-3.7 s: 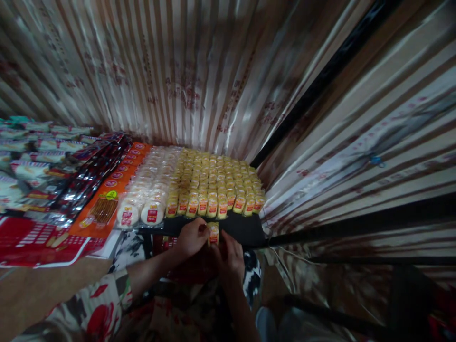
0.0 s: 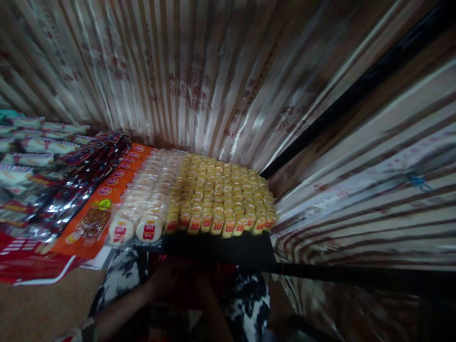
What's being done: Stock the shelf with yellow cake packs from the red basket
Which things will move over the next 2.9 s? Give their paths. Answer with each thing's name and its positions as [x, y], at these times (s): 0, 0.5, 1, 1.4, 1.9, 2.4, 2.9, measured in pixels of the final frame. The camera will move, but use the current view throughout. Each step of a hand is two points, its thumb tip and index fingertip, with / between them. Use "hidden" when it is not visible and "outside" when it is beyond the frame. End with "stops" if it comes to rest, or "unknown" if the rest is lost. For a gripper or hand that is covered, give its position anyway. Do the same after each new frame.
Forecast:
yellow cake pack: hidden [197, 278] [219, 263] [245, 246] [254, 231] [253, 227] [250, 229]
left hand: [180, 273]/[191, 269] [186, 284]/[194, 266] [213, 270]/[223, 252] [244, 255]/[251, 243] [249, 251]/[255, 234] [245, 252]/[255, 238] [242, 261]/[253, 251]
right hand: [190, 258]/[190, 253] [203, 286]/[198, 277] [226, 278]/[230, 268] [245, 266]/[252, 252] [251, 243]/[255, 235] [252, 241]/[258, 231] [249, 241]/[255, 228]

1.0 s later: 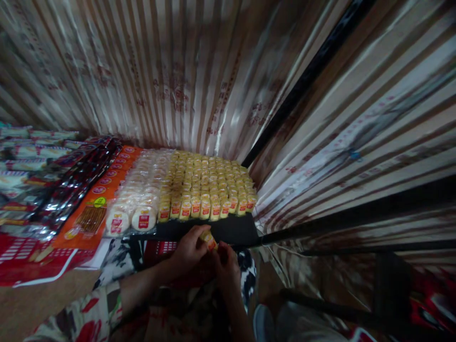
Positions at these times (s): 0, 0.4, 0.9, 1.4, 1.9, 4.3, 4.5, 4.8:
yellow cake pack: [209, 240] [230, 224] [238, 211] [237, 209] [235, 211] stops
left hand: [203, 244]/[211, 229] [228, 230]/[233, 219] [232, 227]/[237, 212] [230, 228]/[238, 216] [228, 235]/[236, 226] unknown
right hand: [215, 250]/[219, 244] [230, 238]/[236, 228] [235, 220]/[240, 215] [236, 219]/[241, 211] [233, 220]/[239, 210] [173, 255]/[172, 248] [177, 266]/[170, 251] [183, 264]/[179, 260]

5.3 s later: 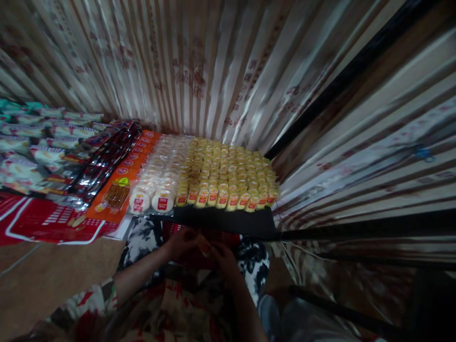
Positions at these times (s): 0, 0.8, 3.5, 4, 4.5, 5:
yellow cake pack: [204, 247] [265, 212] [262, 200] stops
left hand: [199, 243]/[198, 237] [260, 212]/[268, 205] unknown
right hand: [211, 247]/[208, 244] [260, 233]/[265, 222] unknown

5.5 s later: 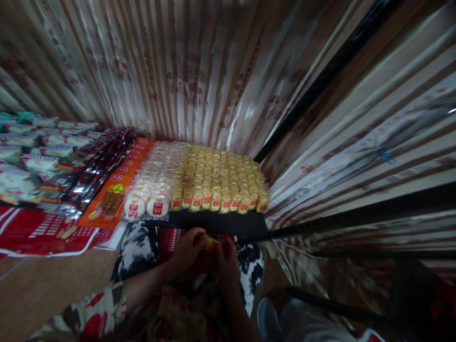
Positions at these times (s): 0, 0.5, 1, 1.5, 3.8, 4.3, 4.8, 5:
yellow cake pack: [211, 244] [244, 223] [259, 209] [261, 206] stops
left hand: [201, 243]/[205, 234] [240, 219]/[247, 213] [249, 220]/[258, 211] [247, 222]/[257, 214] unknown
right hand: [222, 246]/[224, 236] [245, 233]/[251, 224] [256, 213]/[261, 214] [255, 214]/[256, 211] unknown

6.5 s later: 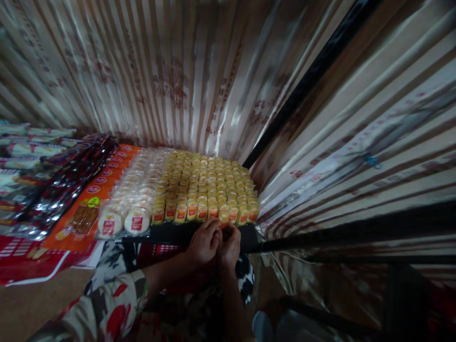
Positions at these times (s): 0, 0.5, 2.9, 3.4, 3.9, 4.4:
yellow cake pack: hidden hidden hidden [181, 262] [180, 254] [204, 242]
left hand: [216, 236]/[223, 225] [214, 238]/[223, 225] [179, 264]/[180, 259] [173, 262]/[175, 250] [176, 255]/[179, 243] [198, 245]/[203, 236]
right hand: [221, 229]/[229, 224] [223, 229]/[223, 225] [184, 266]/[179, 257] [184, 270]/[184, 254] [185, 267]/[185, 257] [206, 254]/[208, 250]

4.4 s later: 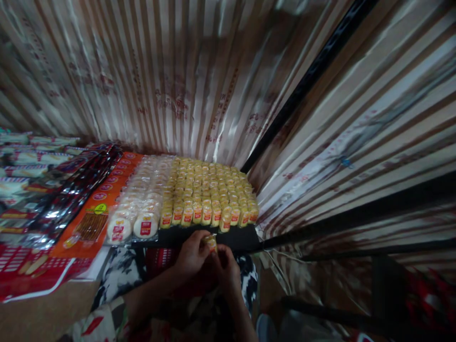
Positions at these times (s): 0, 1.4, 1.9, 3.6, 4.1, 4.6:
yellow cake pack: [211, 243] [198, 217] [198, 215] [184, 218] stops
left hand: [206, 246]/[211, 237] [195, 224]/[198, 209] [194, 232]/[199, 220] unknown
right hand: [214, 254]/[215, 250] [201, 235]/[198, 225] [201, 233]/[201, 221] [197, 233]/[198, 227] stops

